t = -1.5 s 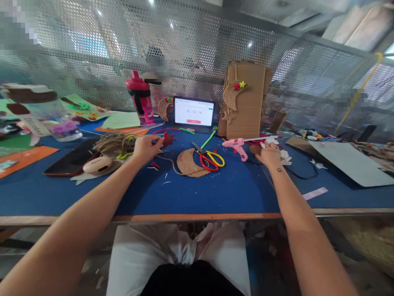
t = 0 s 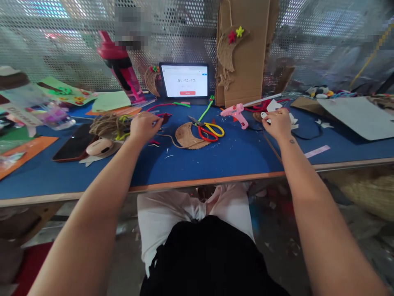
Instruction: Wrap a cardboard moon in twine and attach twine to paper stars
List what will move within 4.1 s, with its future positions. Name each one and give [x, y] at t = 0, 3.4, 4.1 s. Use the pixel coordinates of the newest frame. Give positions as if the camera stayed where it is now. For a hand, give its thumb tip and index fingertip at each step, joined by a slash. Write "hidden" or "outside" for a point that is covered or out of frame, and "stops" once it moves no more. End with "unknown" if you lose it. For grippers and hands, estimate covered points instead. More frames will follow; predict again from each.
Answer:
left hand: [161, 120]/[161, 122] [158, 165]/[160, 164] [172, 156]/[181, 153]

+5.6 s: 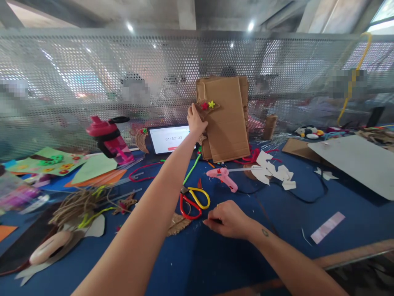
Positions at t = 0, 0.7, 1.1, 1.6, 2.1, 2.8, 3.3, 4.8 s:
plain cardboard sheet: [225, 118] [225, 118] [226, 119] [232, 113] [244, 77] [223, 30] [125, 172] hidden
twine moon ornament with flowers: [203, 111] [199, 111] [199, 115] [198, 108] [194, 129] [188, 153] stops
left hand: [204, 124]/[194, 103] [200, 122]/[188, 113] [218, 141]/[209, 138] [219, 129]/[215, 129] [226, 108]/[222, 112] [194, 63]/[192, 76] [110, 197]/[109, 187] unknown
right hand: [206, 223]/[213, 228] [206, 222]/[216, 228] [206, 223]/[215, 226] [207, 224]/[215, 226] [209, 223]/[216, 226] [208, 222]/[213, 223] [207, 223]/[196, 213] [96, 231]/[102, 232]

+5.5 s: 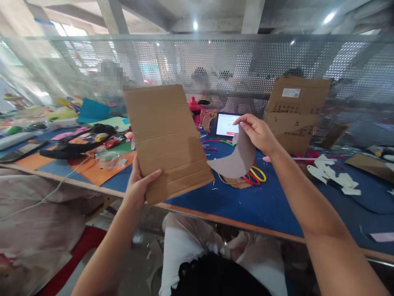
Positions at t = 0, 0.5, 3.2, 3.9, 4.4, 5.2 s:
plain cardboard sheet: [167, 141] [223, 169] [236, 168] [225, 160] [233, 145] [218, 126]
grey paper moon template: [239, 160] [246, 193] [253, 231] [245, 224] [263, 223] [246, 179]
left hand: [163, 170]/[146, 150] [210, 197]/[193, 168] [229, 226]/[220, 215] [228, 226]/[219, 216] [194, 209]/[201, 196] [237, 175]/[251, 157]
right hand: [241, 123]/[235, 125] [234, 157]/[232, 153] [263, 213]/[256, 185] [250, 218]/[241, 198] [266, 211]/[255, 186] [248, 173]/[243, 163]

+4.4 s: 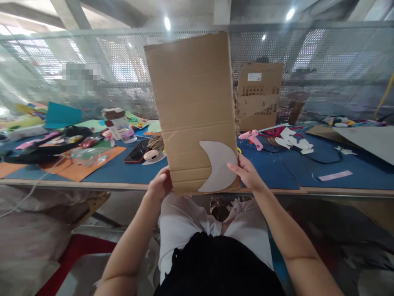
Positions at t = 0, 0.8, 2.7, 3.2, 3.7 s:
plain cardboard sheet: [195, 113] [185, 104] [178, 100] [184, 122] [184, 132]
grey paper moon template: [220, 167] [214, 147] [212, 140] [220, 130] [225, 131]
red and yellow scissors: hidden hidden [253, 147] [260, 178] [253, 186]
left hand: [168, 173]/[178, 168] [205, 142]/[211, 122] [215, 123]/[204, 113] [208, 117]/[196, 110] [213, 122]/[197, 115]
right hand: [227, 162]/[221, 148] [217, 142]/[215, 137] [246, 150]/[242, 152] [265, 189]/[239, 177] [254, 186]/[232, 185]

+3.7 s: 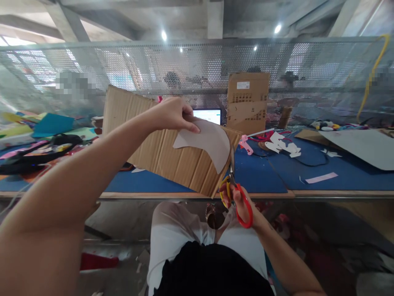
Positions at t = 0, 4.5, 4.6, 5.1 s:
plain cardboard sheet: [169, 141] [239, 102] stops
grey paper moon template: [211, 140] [167, 149] [165, 149] [160, 152]
red and yellow scissors: [235, 194] [257, 175] [253, 170] [226, 156]
left hand: [198, 132]/[183, 125] [170, 137]/[170, 137] [162, 138]/[165, 138] [174, 133]/[173, 135]
right hand: [238, 193]/[220, 193] [247, 172]/[249, 183] [241, 164]/[245, 177] [220, 152]/[228, 156]

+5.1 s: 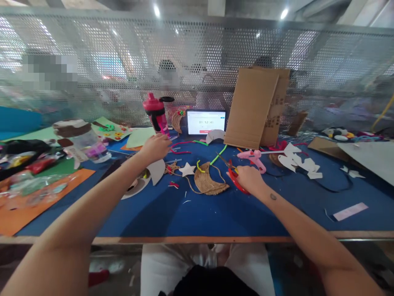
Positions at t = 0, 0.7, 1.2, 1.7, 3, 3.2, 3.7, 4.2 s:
red and yellow scissors: [235, 174] [208, 151] [203, 150] [206, 150] stops
white paper star: [187, 170] [187, 170] [187, 170] [186, 170] [191, 170] [195, 177] [195, 180] [198, 181]
white paper star: hidden hidden hidden hidden [211, 174] [218, 166] [205, 175] [203, 179]
left hand: [170, 146]/[170, 147] [200, 200]/[198, 198] [194, 195]/[191, 196] [196, 197]/[191, 199] [186, 177]/[186, 177] [185, 187]/[190, 192] [186, 191]/[187, 196] [185, 193]/[196, 200]
right hand: [229, 172]/[238, 176] [205, 153]/[210, 149] [197, 152]/[199, 150] [188, 167]/[190, 170] [219, 177]/[216, 184] [223, 171]/[218, 172] [211, 177]/[208, 178] [207, 181]/[203, 179]

